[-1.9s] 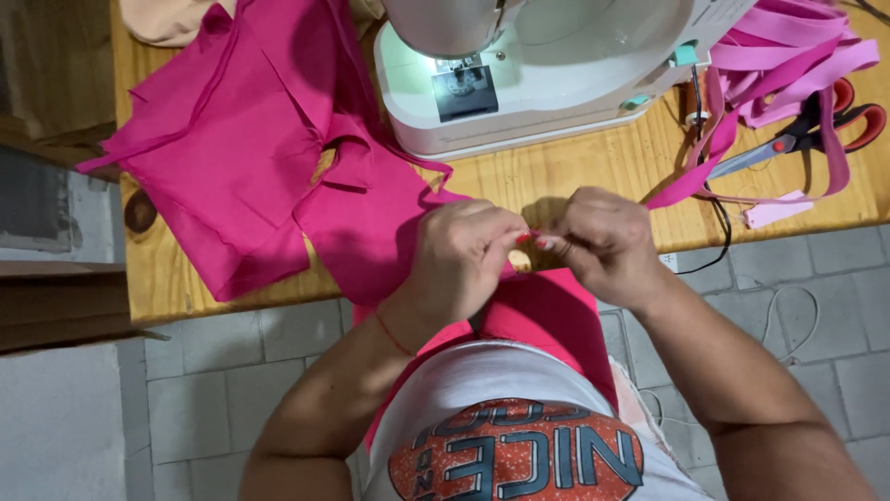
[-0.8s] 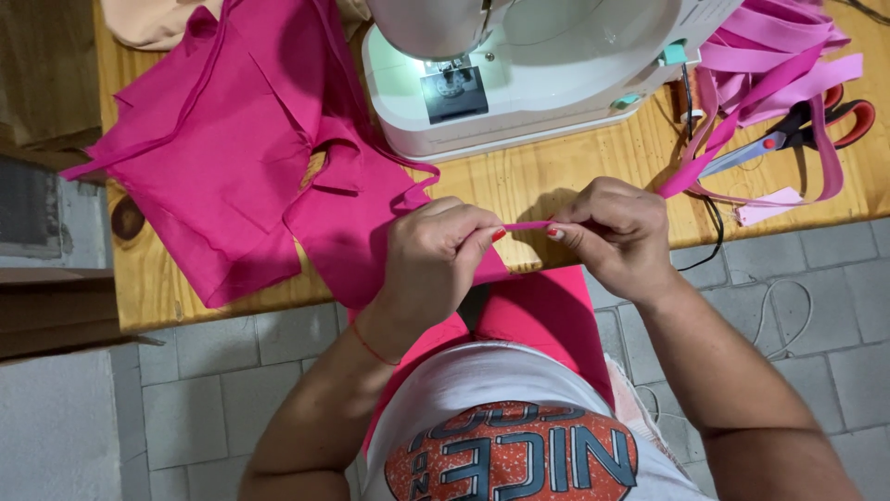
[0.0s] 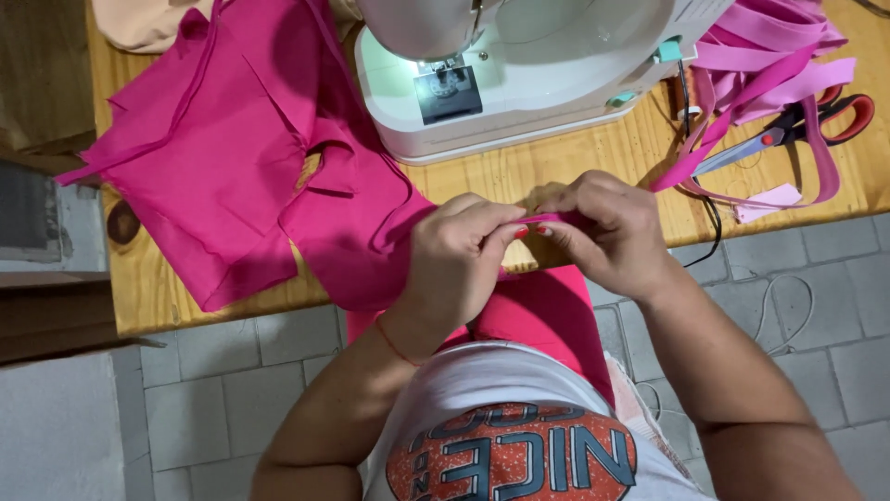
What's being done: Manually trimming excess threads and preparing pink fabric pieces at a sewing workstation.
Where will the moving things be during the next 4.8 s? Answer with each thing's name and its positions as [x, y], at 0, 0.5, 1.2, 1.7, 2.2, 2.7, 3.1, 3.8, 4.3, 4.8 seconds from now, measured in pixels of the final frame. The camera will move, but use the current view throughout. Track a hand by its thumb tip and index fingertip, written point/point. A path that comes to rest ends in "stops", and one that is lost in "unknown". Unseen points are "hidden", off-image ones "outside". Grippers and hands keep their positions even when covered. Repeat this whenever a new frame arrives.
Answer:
long hot pink fabric strip: [540, 218] [542, 221] [537, 227] [538, 217] [540, 224] [536, 211] [534, 211] [526, 179] [441, 191] [474, 243]
left hand: [523, 227]/[525, 215] [520, 225]/[529, 218] [521, 221]/[528, 226] [485, 214]/[508, 225] [490, 211]/[494, 225] [495, 216]/[502, 215] [493, 216]/[499, 219] [357, 241]/[365, 243] [336, 279]/[344, 229] [340, 271]/[348, 253]
right hand: [535, 217]/[547, 209] [535, 224]/[545, 210] [532, 226]/[551, 234] [559, 216]/[565, 208] [582, 216]/[580, 213] [560, 208]/[571, 200] [558, 205]/[568, 203] unknown

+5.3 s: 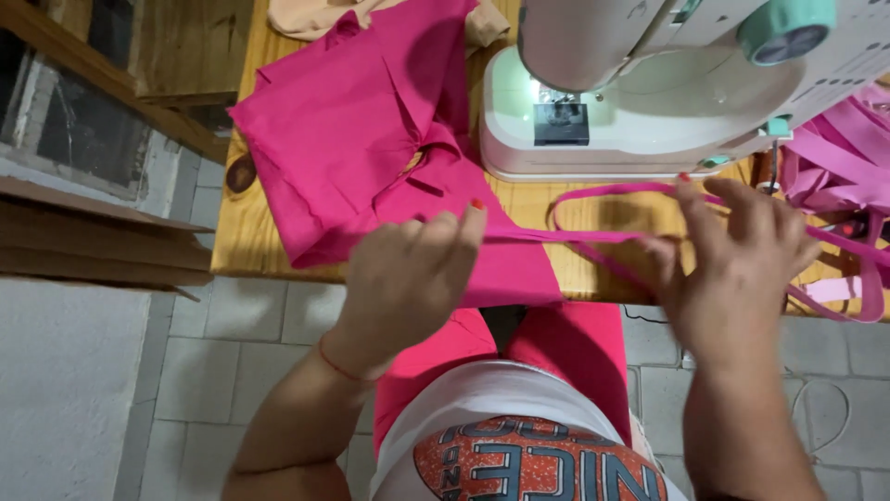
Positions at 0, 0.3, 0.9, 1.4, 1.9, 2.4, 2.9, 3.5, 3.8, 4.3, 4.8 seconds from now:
hot pink fabric piece: [378, 146] [378, 146] [431, 177] [410, 156] [401, 215] [467, 293] [444, 271] [501, 277] [495, 277] [495, 278] [492, 284]
long hot pink fabric strip: [577, 237] [660, 195] [646, 197] [643, 198] [619, 209] [650, 191] [658, 203] [659, 196] stops
left hand: [466, 234]/[481, 213] [517, 246]/[537, 229] outside outside [388, 110]/[413, 108] [498, 237]/[511, 253] [528, 215]/[534, 225] [569, 220]/[577, 218] [569, 204]/[581, 204] [564, 201]/[574, 203] [562, 205]/[570, 200]
right hand: [649, 236]/[673, 197] [551, 262]/[529, 260] [544, 228]/[542, 247] [544, 219]/[534, 228] [469, 203]/[461, 210] [605, 275]/[596, 282] [565, 272]/[555, 273] [589, 247]/[583, 258] [588, 234]/[583, 223] [583, 240]/[579, 227] [569, 241]/[566, 230]

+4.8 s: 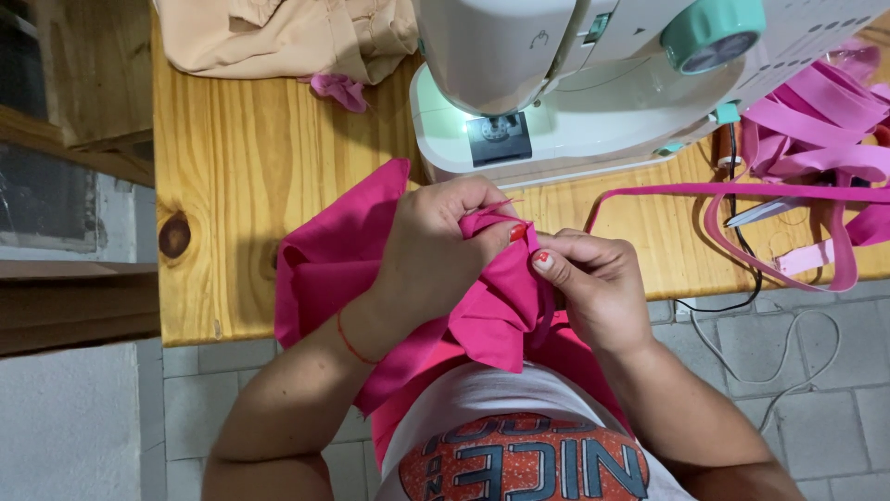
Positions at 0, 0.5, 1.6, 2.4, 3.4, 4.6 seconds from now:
left hand: [512, 228]/[518, 223] [510, 237]/[520, 233] [509, 235]/[513, 231] [504, 232]/[518, 223] [517, 247]/[536, 228] [510, 243]/[514, 251]
right hand: [529, 254]/[525, 241] [525, 255]/[523, 253] [530, 250]/[522, 256] stops

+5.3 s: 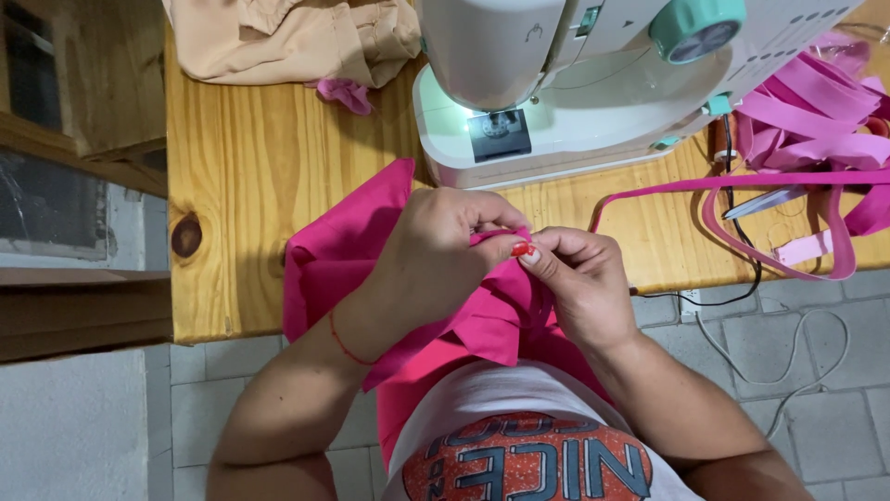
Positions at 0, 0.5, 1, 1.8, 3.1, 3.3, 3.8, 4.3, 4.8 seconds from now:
hot pink fabric piece: [466, 309] [459, 299] [442, 244] [437, 229] [440, 227] [442, 228] [449, 212] [451, 198] [429, 198]
long hot pink fabric strip: [612, 198] [608, 195] [644, 239] [509, 166] [504, 162] [504, 170] [547, 196] [543, 174] [507, 203]
left hand: [518, 241]/[533, 235] [497, 210]/[504, 223] [457, 117]/[447, 131] [451, 128]/[455, 132] [448, 128]/[453, 131] [447, 126]/[455, 122] [405, 82]/[404, 74] [408, 87]/[413, 78] [404, 87]/[405, 95]
right hand: [518, 246]/[518, 259] [506, 292]/[506, 266] [517, 228]/[512, 175] [504, 191]/[520, 169] [532, 190]/[529, 174] [527, 204]/[531, 182] [581, 303]/[556, 269] [628, 187]/[613, 178] [547, 226]/[553, 175]

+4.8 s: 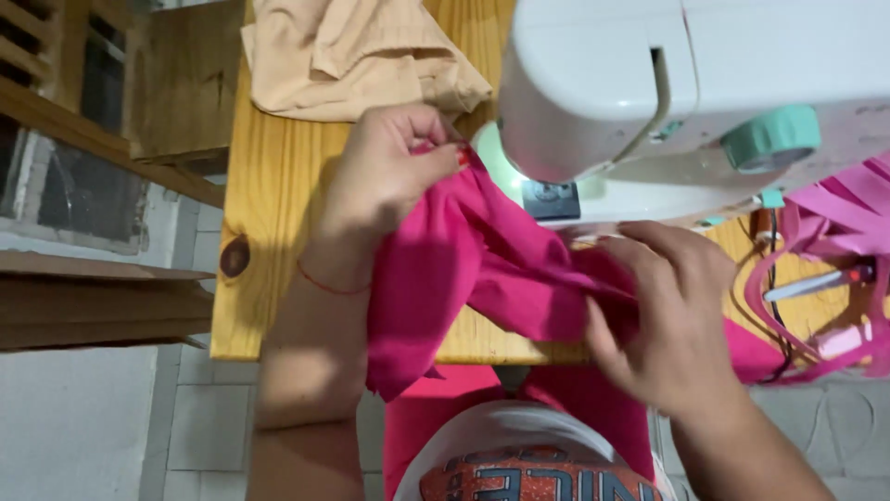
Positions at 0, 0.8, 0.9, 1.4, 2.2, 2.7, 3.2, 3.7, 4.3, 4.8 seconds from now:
hot pink fabric piece: [480, 257] [456, 274] stops
long hot pink fabric strip: [556, 271] [509, 214] [510, 213] [508, 206] [518, 205] [507, 210] stops
left hand: [468, 151]/[469, 160] [490, 193]/[489, 202] [490, 194]/[489, 201] [489, 189]/[486, 194] [490, 189]/[484, 191] [488, 185]/[481, 187] [484, 184]/[478, 185] [484, 182]/[478, 181] [482, 183]/[476, 187] [483, 184]/[477, 189]
right hand: [593, 298]/[604, 251] [507, 236]/[517, 204] [504, 234]/[515, 205] [533, 213]/[517, 195] [554, 217]/[551, 226] [544, 234]/[536, 207] [539, 231]/[537, 208] [535, 231]/[539, 208] [543, 225]/[532, 206] [517, 245]/[535, 201]

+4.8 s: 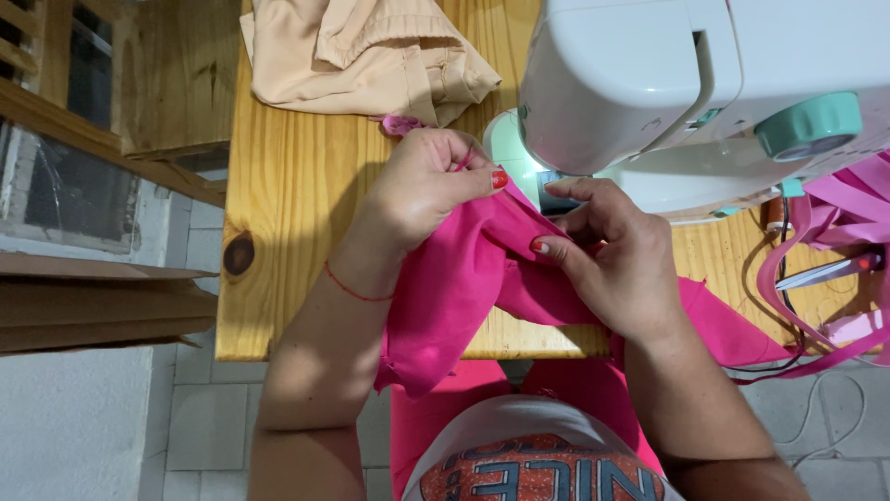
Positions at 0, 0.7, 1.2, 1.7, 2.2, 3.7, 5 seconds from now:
hot pink fabric piece: [480, 267] [479, 265] [479, 266] [479, 266] [481, 266] [508, 269] [542, 274]
long hot pink fabric strip: [528, 206] [530, 204] [531, 200] [528, 197] [526, 193] [554, 191] [559, 189]
left hand: [501, 177]/[495, 182] [501, 173]/[498, 172] [506, 167]/[501, 164] [509, 166]/[501, 168] [522, 165]/[509, 164] [532, 155]/[523, 152] [549, 206]/[525, 202]
right hand: [537, 239]/[554, 194] [544, 230]/[552, 207] [560, 223]/[563, 211] [561, 224]/[556, 214] [557, 225]/[540, 207] [569, 224]/[568, 198] [569, 224]/[565, 198]

